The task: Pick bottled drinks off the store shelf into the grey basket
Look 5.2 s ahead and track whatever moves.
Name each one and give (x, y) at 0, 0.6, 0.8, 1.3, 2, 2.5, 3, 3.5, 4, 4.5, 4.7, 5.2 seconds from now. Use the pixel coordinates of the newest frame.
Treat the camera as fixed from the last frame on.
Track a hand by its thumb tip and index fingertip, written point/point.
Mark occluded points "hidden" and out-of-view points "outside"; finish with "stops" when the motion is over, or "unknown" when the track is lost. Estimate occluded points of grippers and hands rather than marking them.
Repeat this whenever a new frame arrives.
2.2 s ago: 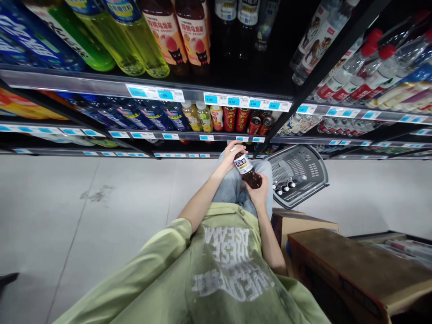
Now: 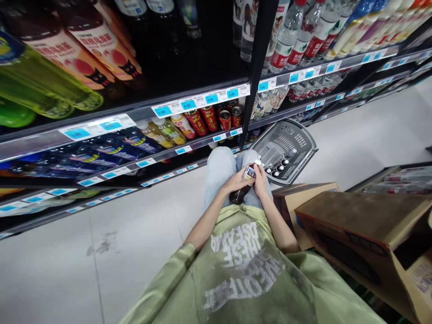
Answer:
dark tea bottle with white label and cap: (244, 181) (256, 176) (257, 174) (255, 178) (258, 182) (281, 170) (279, 157) (276, 158) (270, 158) (270, 162) (270, 163) (270, 167)
left hand: (254, 182)/(253, 166) (252, 186)/(252, 171) (245, 187)/(250, 174) (248, 188)/(247, 176) (240, 173)/(246, 176) (252, 184)/(255, 182) (253, 186)/(256, 182) (254, 183)/(255, 181) (253, 179)/(254, 181) (253, 179)/(253, 181) (252, 179)/(253, 181) (248, 185)/(246, 190)
right hand: (254, 164)/(252, 166) (274, 163)/(266, 165) (277, 163)/(268, 165) (272, 163)/(270, 165) (276, 168)/(277, 175) (302, 176)/(302, 184) (288, 158)/(289, 160) (279, 163)/(280, 161) (269, 165)/(268, 164) (273, 156)/(274, 152) (263, 145)/(261, 142) (241, 162)/(245, 152)

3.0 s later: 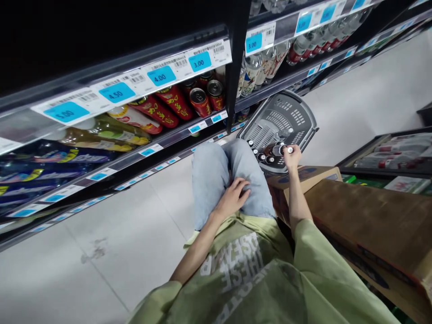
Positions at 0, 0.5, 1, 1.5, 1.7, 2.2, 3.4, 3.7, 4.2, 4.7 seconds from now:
dark tea bottle with white label and cap: (277, 150) (271, 148) (264, 149) (265, 152) (265, 153) (266, 157) stops
dark tea bottle with white label and cap: outside outside outside outside outside outside outside outside (92, 23) (185, 134)
left hand: (249, 191)/(252, 185) (249, 186)/(251, 184) (249, 181)/(249, 184) (249, 181)/(249, 184) (248, 182)/(248, 184) (242, 187)/(241, 193) unknown
right hand: (285, 147)/(287, 148) (274, 149)/(275, 146) (263, 150)/(262, 150) (266, 141)/(268, 136) (255, 132)/(253, 127) (231, 158)/(234, 144) (229, 154)/(232, 144) (229, 153)/(232, 143) (230, 154)/(232, 144) (224, 160)/(228, 141)

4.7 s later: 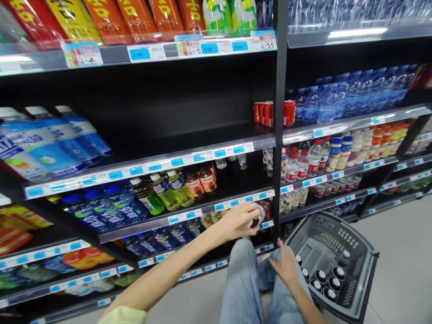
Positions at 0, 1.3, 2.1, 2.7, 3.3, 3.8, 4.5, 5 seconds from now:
dark tea bottle with white label and cap: (256, 216) (267, 251) (275, 247) (264, 251) (272, 248) (275, 245) (274, 246) (272, 258)
left hand: (256, 226)/(255, 225) (264, 226)/(263, 228) (266, 223)/(271, 225) (259, 226)/(260, 229) (265, 224)/(267, 226) (266, 222)/(270, 225) (265, 223)/(267, 226) (264, 234)/(265, 235)
right hand: (273, 257)/(277, 239) (266, 269)/(270, 256) (271, 261)/(275, 253) (264, 266)/(268, 258) (269, 262)/(273, 256) (272, 258)/(274, 252) (270, 260)/(273, 253) (264, 272)/(273, 259)

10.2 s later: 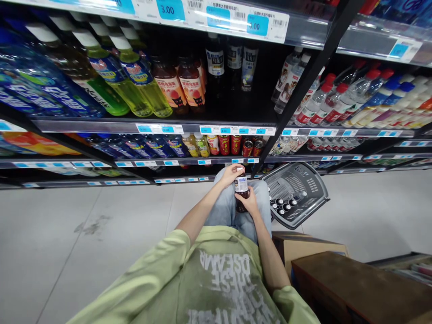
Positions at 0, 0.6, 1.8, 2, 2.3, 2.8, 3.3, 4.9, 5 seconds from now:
dark tea bottle with white label and cap: (242, 189) (241, 190) (242, 190) (242, 191) (240, 192) (241, 192) (244, 190) (256, 194) (258, 194)
left hand: (245, 170)/(243, 168) (245, 170)/(243, 167) (246, 171)/(244, 168) (247, 171)/(245, 168) (245, 171)/(244, 170) (247, 171)/(245, 169) (242, 162)/(244, 165) (254, 210)/(251, 189) (256, 217)/(251, 194)
right hand: (236, 194)/(243, 188) (242, 193)/(241, 187) (237, 194)/(242, 189) (239, 193)/(240, 190) (238, 194)/(238, 190) (239, 194)/(241, 188) (244, 190)/(242, 188) (265, 189)/(249, 188) (267, 188)/(251, 187)

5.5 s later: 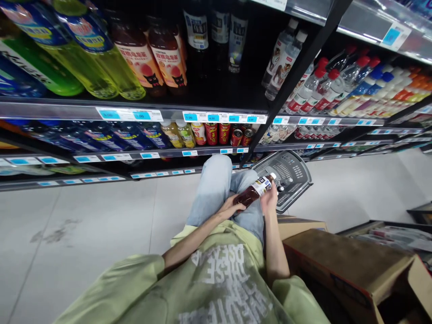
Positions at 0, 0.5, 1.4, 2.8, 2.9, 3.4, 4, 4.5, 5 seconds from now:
dark tea bottle with white label and cap: (255, 191) (262, 207) (285, 183) (266, 185) hidden hidden hidden hidden hidden
dark tea bottle with white label and cap: (198, 37) (198, 37) (198, 37) (198, 37) (198, 37) (198, 37) (198, 37) (202, 44) (206, 51)
left hand: (246, 207)/(245, 202) (242, 194)/(248, 208) (248, 198)/(247, 207) (244, 195)/(241, 205) (245, 196)/(241, 205) (248, 204)/(243, 207) (236, 171)/(235, 172) unknown
right hand: (272, 183)/(266, 179) (282, 199)/(285, 207) (290, 179)/(291, 180) (265, 179)/(268, 177) (265, 173)/(267, 170) (241, 174)/(245, 169) stops

